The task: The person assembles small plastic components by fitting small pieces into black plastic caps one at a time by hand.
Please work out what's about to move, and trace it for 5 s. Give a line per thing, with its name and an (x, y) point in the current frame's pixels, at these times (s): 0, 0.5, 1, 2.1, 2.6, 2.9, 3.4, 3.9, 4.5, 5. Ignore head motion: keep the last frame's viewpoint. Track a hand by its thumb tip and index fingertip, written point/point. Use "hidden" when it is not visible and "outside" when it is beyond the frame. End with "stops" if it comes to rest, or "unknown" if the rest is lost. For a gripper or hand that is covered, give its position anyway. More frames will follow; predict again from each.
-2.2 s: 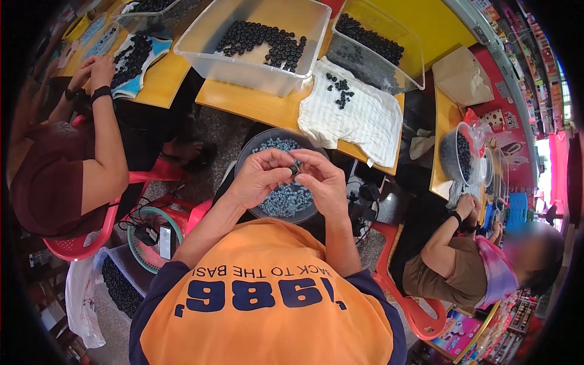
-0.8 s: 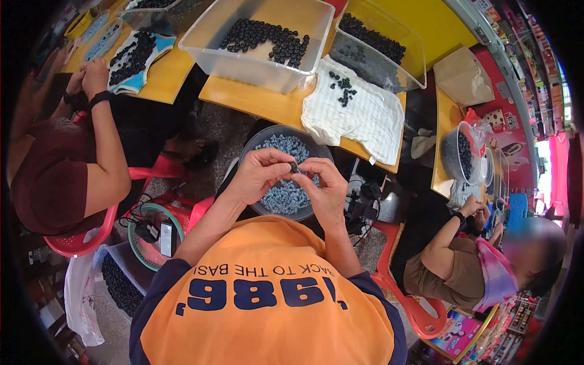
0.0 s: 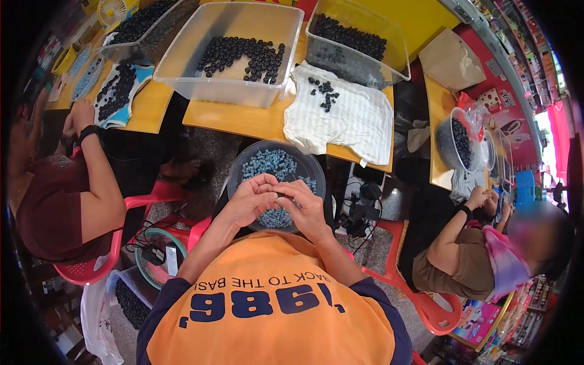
black plastic cap: hidden hidden hidden (272, 160) (230, 181) (222, 185) (205, 177) (228, 178) (252, 182) (247, 180)
left hand: (276, 195)/(276, 184) (242, 62)/(244, 49) (252, 145)/(255, 137) (261, 160)/(270, 153) (222, 182)/(228, 173) (215, 185)/(221, 179) (199, 179)/(203, 171) (220, 180)/(225, 173) (247, 183)/(250, 177) (239, 181)/(243, 174)
right hand: (278, 201)/(277, 188) (323, 87)/(322, 83) (313, 86)/(312, 79) (296, 170)/(302, 149) (284, 188)/(282, 178) (277, 195)/(277, 191) (257, 192)/(255, 187) (258, 189)/(259, 185) (258, 189)/(257, 181) (293, 93)/(292, 89)

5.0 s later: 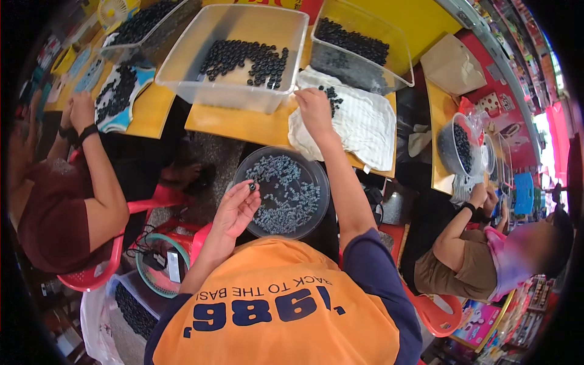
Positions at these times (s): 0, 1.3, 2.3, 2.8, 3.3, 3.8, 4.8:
black plastic cap: (253, 187) (270, 179) (276, 205) (297, 188) hidden hidden hidden
left hand: (244, 188)/(249, 181) (260, 180)/(265, 172) (273, 202)/(275, 189) (289, 185)/(291, 174) (268, 89)/(270, 72) (259, 176)/(263, 169) (227, 183)/(233, 174)
right hand: (298, 98)/(297, 95) (278, 187)/(279, 176) (279, 212)/(275, 199) (298, 197)/(296, 180) (338, 104)/(337, 101) (324, 91)/(323, 87) (278, 197)/(276, 189)

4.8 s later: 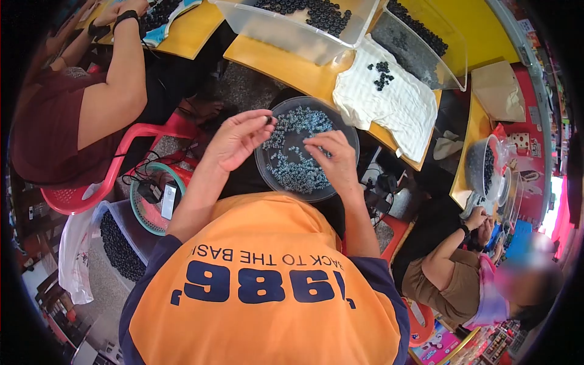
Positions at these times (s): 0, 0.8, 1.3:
black plastic cap: (268, 120) (233, 116) (263, 125)
left hand: (260, 119)/(268, 112) (224, 116)/(232, 108) (255, 128)/(261, 119)
right hand: (310, 150)/(310, 141) (290, 147)/(289, 141) (293, 143)/(294, 138)

